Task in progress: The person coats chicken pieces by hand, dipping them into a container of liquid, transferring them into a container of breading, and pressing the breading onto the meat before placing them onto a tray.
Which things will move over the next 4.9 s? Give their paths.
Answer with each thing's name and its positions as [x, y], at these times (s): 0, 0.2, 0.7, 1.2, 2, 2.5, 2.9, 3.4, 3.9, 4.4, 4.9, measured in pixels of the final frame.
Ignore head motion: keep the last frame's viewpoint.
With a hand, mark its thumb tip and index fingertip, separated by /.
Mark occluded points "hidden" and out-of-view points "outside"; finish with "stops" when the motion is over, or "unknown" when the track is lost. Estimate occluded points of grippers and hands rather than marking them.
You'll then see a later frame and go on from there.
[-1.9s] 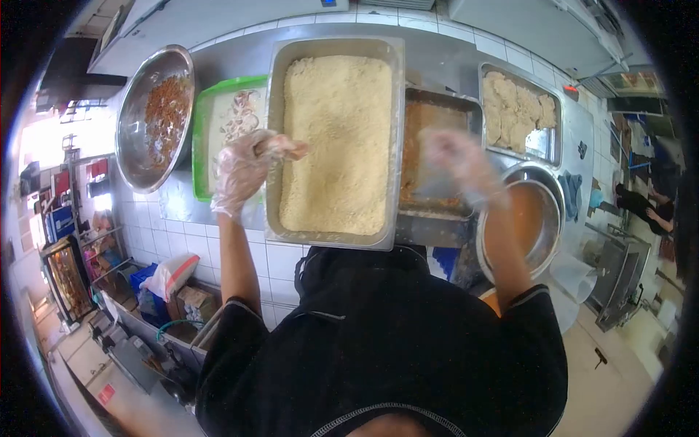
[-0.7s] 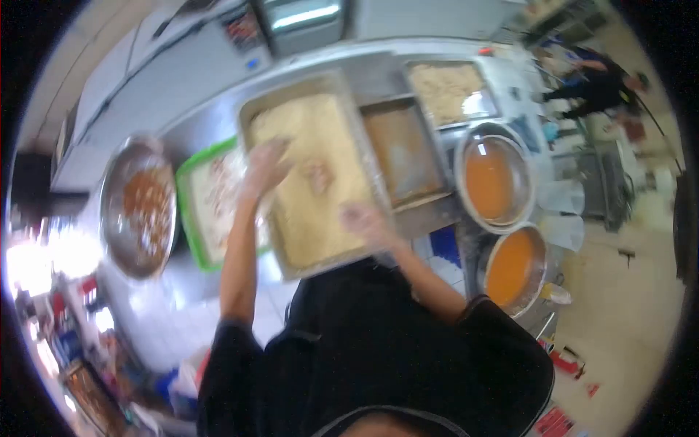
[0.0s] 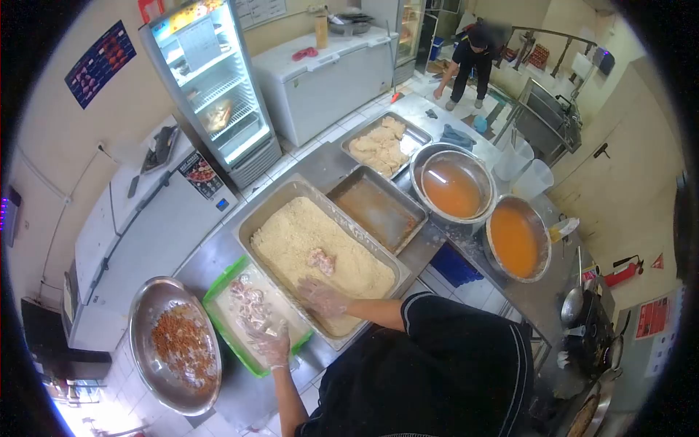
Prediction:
left hand: [286, 325]/[242, 319] [283, 330]/[247, 329] [283, 331]/[253, 330] [280, 331]/[254, 325] [282, 328]/[260, 320] [279, 329]/[261, 324] [280, 330]/[262, 324] [278, 329]/[262, 323] stops
right hand: [305, 303]/[299, 289] [308, 309]/[308, 296] [318, 305]/[316, 306] [323, 279]/[316, 293] [340, 269]/[343, 249] [344, 276]/[340, 275] [339, 259]/[331, 260] [315, 261]/[315, 244] [293, 242]/[293, 220] [293, 243]/[293, 219] [300, 256]/[299, 234]

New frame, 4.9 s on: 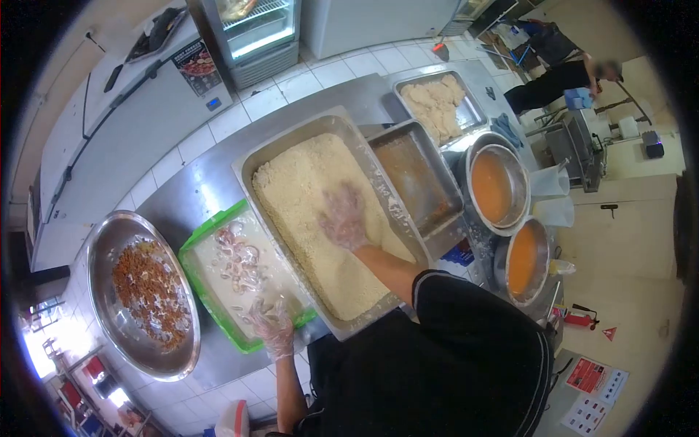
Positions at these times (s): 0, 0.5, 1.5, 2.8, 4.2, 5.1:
chicken piece: hidden hidden hidden hidden [364, 234] [484, 107]
left hand: [280, 303]/[259, 296] [282, 304]/[261, 298] [282, 304]/[262, 299] [284, 308]/[269, 302] [287, 311]/[272, 303] [317, 281]/[295, 282]
right hand: [318, 216]/[324, 187] [311, 194]/[319, 166] [303, 196]/[309, 169] [336, 212]/[347, 198] [374, 224]/[370, 205] [481, 114]/[476, 103]

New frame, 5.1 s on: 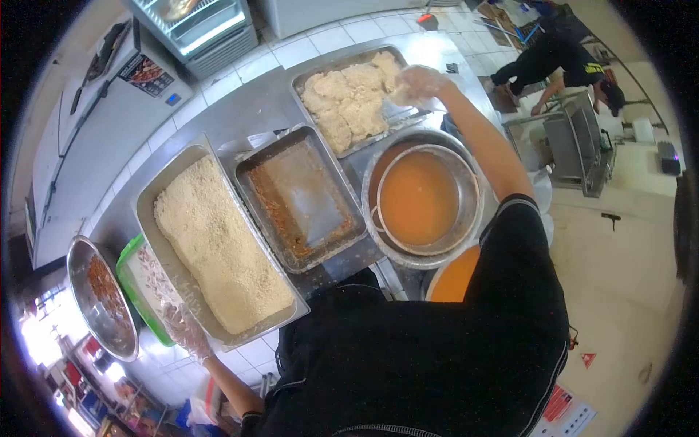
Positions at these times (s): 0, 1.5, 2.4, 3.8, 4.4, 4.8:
chicken piece: hidden hidden [141, 271] [172, 280] [149, 301] [147, 303]
left hand: [182, 308]/[169, 306] [150, 248]/[143, 251] [130, 287]/[128, 283] [165, 289]/[164, 284] [147, 315]/[146, 310] [140, 320]/[142, 316]
right hand: [402, 105]/[399, 89] [240, 323]/[248, 324] [242, 318]/[251, 310] [230, 316]/[240, 309] [217, 271]/[217, 274] [218, 304]/[215, 311]

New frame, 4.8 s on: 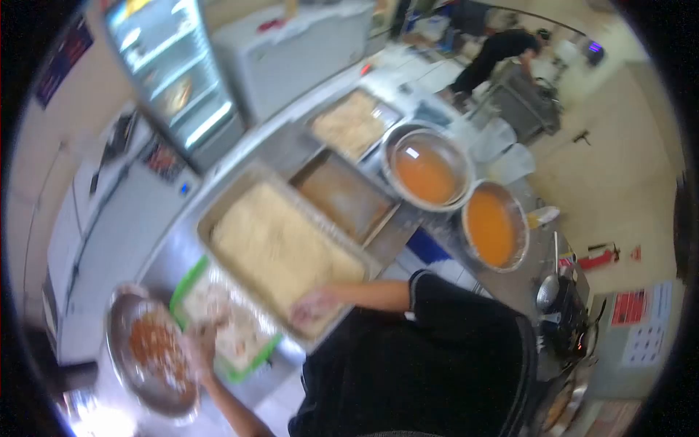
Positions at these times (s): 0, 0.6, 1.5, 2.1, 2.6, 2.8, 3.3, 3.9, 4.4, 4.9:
chicken piece: [213, 324] [208, 322] [244, 277] [254, 281] [271, 268] [286, 259] [282, 242] stops
left hand: [211, 325]/[212, 324] [206, 323]/[205, 322] [242, 274]/[240, 270] [250, 277]/[249, 271] [265, 263]/[263, 261] [271, 247]/[270, 239] [233, 299]/[182, 288] [240, 349]/[195, 352] [232, 341]/[194, 347] [236, 340]/[204, 340]
right hand: [292, 306]/[289, 319] [292, 285]/[291, 296] [303, 275]/[294, 277] [300, 253]/[293, 278] [320, 270]/[320, 274] [329, 267]/[332, 272] [257, 287]/[261, 282] [274, 299]/[280, 296] [296, 254]/[289, 265] [306, 281]/[318, 248]

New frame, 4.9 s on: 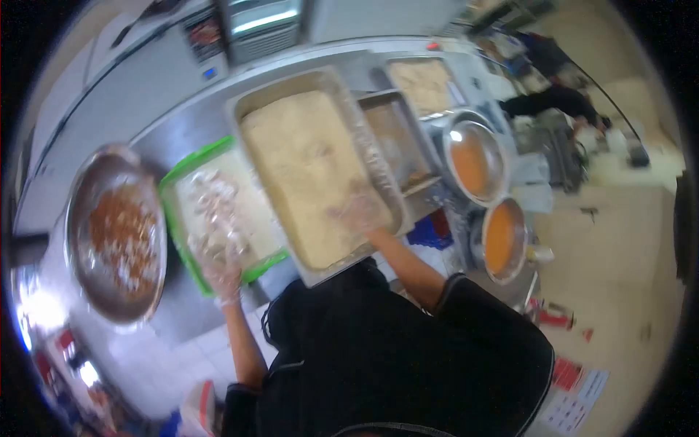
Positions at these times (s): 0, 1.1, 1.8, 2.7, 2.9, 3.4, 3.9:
left hand: [230, 248]/[192, 236] [232, 249]/[201, 234] [233, 244]/[206, 232] [233, 246]/[211, 235] [231, 248]/[211, 237] [231, 245]/[210, 234] [231, 241]/[210, 230]
right hand: [332, 208]/[357, 180] [322, 225]/[330, 215] [321, 227]/[353, 193] [334, 235]/[341, 226] [334, 220]/[343, 215] [318, 146]/[329, 132] [308, 141]/[319, 121]

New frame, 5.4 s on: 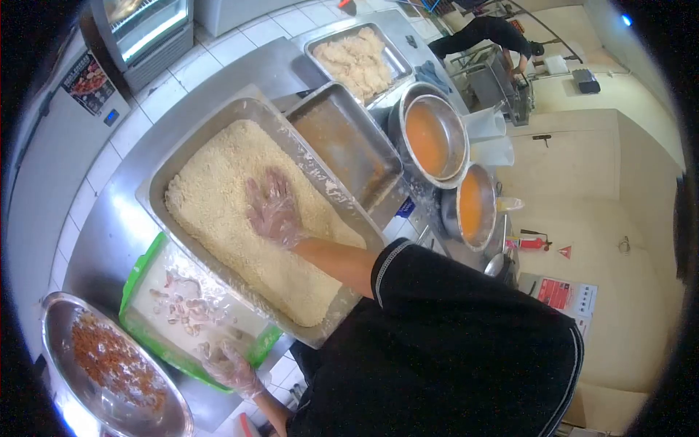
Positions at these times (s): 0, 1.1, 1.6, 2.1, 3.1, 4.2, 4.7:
right hand: [252, 214]/[254, 183] [243, 195]/[244, 164] [252, 217]/[256, 187] [256, 223]/[256, 196] [251, 206]/[250, 166] [284, 221]/[282, 203] [295, 229]/[285, 207]

